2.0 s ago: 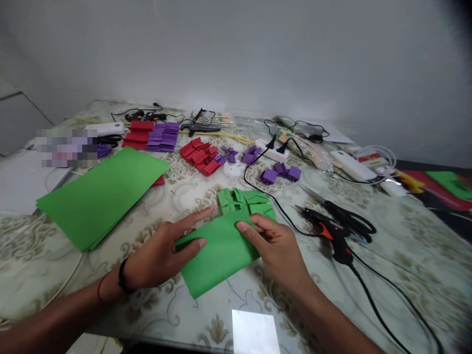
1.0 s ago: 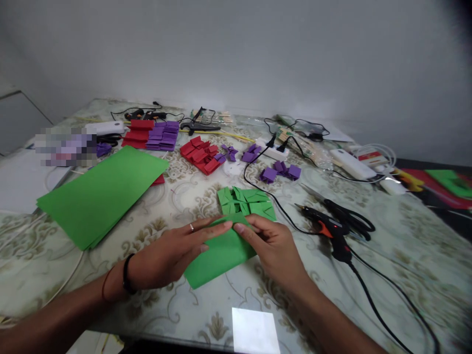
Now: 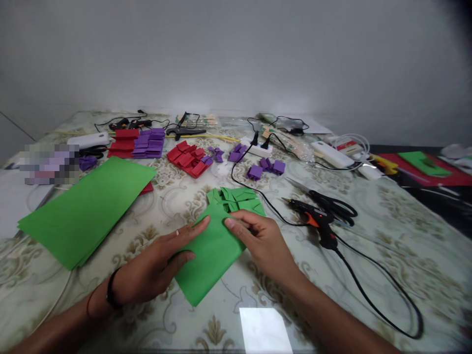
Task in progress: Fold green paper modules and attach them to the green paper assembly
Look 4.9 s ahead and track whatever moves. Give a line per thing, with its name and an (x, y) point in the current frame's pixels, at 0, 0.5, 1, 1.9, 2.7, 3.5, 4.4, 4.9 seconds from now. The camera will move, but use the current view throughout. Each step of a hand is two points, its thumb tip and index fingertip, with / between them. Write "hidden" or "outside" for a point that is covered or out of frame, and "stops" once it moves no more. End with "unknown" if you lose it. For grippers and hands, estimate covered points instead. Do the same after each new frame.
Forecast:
green paper sheet: (209, 254) (205, 233) (205, 242) (200, 267) (205, 274) (201, 260) (203, 229) (203, 220)
left hand: (193, 253)/(211, 218) (190, 242)/(196, 201) (194, 252)/(205, 218) (189, 231)/(191, 216) (190, 235)/(198, 223) (181, 224)/(188, 210) (193, 239)/(190, 245) (195, 243)/(191, 247)
right hand: (221, 219)/(221, 228) (226, 212)/(231, 229) (228, 211)/(232, 234) (212, 231)/(222, 247) (220, 221)/(238, 240) (210, 231)/(235, 247) (214, 221)/(225, 236) (212, 223)/(228, 240)

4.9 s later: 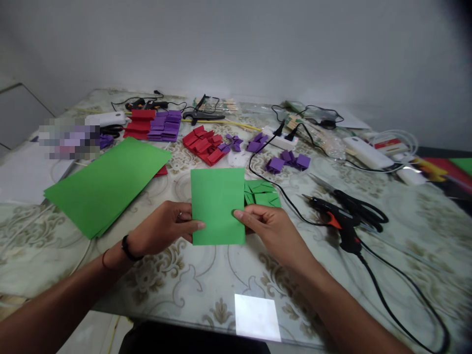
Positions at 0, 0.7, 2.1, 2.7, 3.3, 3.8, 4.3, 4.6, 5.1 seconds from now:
green paper sheet: (218, 206) (215, 193) (207, 285) (220, 284) (198, 256) (185, 227) (214, 244) (228, 271) (221, 282)
left hand: (209, 228)/(204, 231) (208, 218)/(202, 223) (213, 241)/(210, 251) (212, 239)/(204, 254) (191, 210)/(183, 225) (171, 181)/(163, 195) unknown
right hand: (229, 210)/(243, 229) (230, 212)/(239, 225) (214, 250)/(221, 264) (214, 248)/(224, 261) (225, 245)/(235, 252) (249, 205)/(246, 208) (250, 224)/(251, 233) (220, 238)/(229, 242) (216, 245)/(221, 251)

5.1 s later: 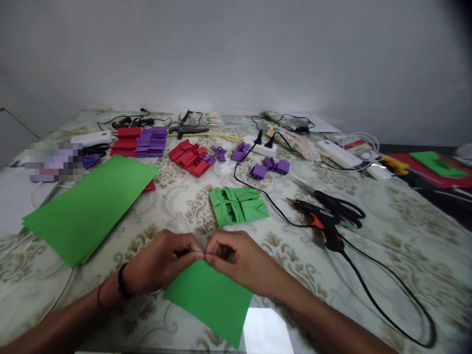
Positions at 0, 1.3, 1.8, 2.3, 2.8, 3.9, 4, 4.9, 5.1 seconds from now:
green paper sheet: (211, 299) (201, 274) (187, 276) (196, 267) (200, 285) (199, 281) (199, 278) (204, 267) (202, 263)
left hand: (202, 254)/(198, 265) (195, 247)/(197, 255) (191, 249)/(190, 257) (192, 241)/(189, 249) (200, 256)/(202, 261) (192, 253)/(198, 259) (190, 252)/(194, 258) (193, 250)/(193, 254) (193, 246)/(192, 252)
right hand: (204, 259)/(210, 265) (209, 251)/(209, 255) (213, 256)/(215, 261) (223, 237)/(221, 239) (211, 260)/(211, 264) (207, 255)/(209, 266) (209, 255)/(212, 265) (214, 245)/(216, 249) (218, 242)/(218, 246)

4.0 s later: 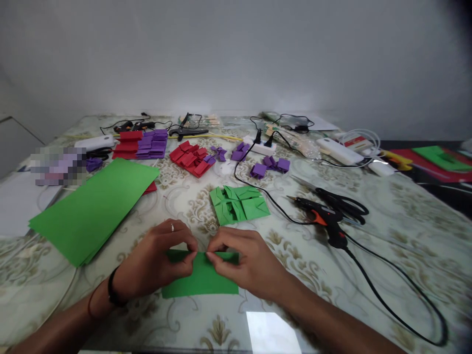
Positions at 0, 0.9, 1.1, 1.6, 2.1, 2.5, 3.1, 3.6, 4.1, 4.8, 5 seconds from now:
green paper sheet: (201, 276) (206, 265) (203, 262) (186, 230) (189, 261) (192, 293) (199, 305) (200, 317) (206, 319) (203, 284) (212, 286)
left hand: (191, 250)/(195, 256) (194, 249)/(194, 253) (194, 245)/(194, 251) (166, 212)/(167, 214) (166, 213)/(191, 222) (192, 254)/(213, 240) (195, 253)/(181, 260) (202, 263)/(195, 275) (205, 261)/(203, 276) (193, 243)/(201, 231) (191, 266)/(205, 239)
right hand: (210, 253)/(213, 263) (215, 243)/(217, 247) (219, 240)/(219, 244) (240, 212)/(243, 214) (212, 236)/(230, 241) (205, 250)/(226, 265) (208, 262)/(212, 267) (202, 268)/(210, 275) (204, 267)/(210, 274) (214, 243)/(219, 249) (218, 246)/(220, 248)

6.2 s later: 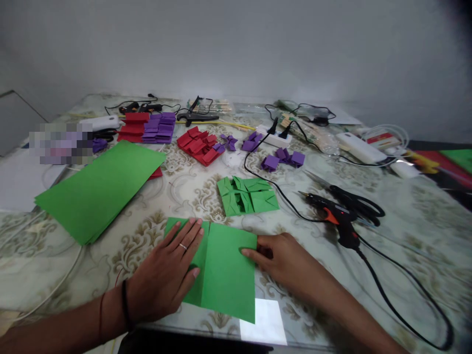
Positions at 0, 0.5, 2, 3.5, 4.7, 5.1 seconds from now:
green paper sheet: (223, 270) (231, 271) (236, 256) (224, 252) (217, 260) (225, 247)
green paper half sheet: hidden hidden (186, 243) (168, 216) stops
folded green paper assembly: (248, 196) (248, 196) (248, 196) (248, 196) (218, 193) (222, 182)
left hand: (193, 266)/(211, 232) (193, 271)/(210, 234) (195, 277)/(209, 238) (220, 241)/(214, 242) (216, 242)/(226, 232) (219, 225)/(224, 207)
right hand: (243, 248)/(259, 267) (246, 259)/(260, 279) (250, 279)/(267, 303) (257, 251)/(243, 222) (239, 214)/(230, 202) (253, 215)/(234, 200)

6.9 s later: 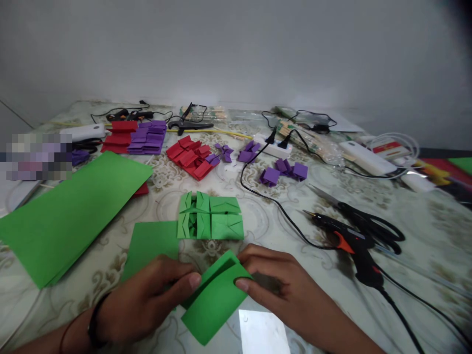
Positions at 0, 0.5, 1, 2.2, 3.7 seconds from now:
green paper sheet: (217, 296) (226, 288) (217, 256) (228, 266) (217, 260)
left hand: (204, 278)/(183, 309) (197, 259)/(198, 266) (184, 240)/(181, 234) (196, 314)/(203, 236) (197, 282)/(201, 283)
right hand: (232, 277)/(242, 295) (245, 287)/(244, 284) (251, 266)/(242, 248) (241, 282)/(232, 263) (245, 264)/(235, 287)

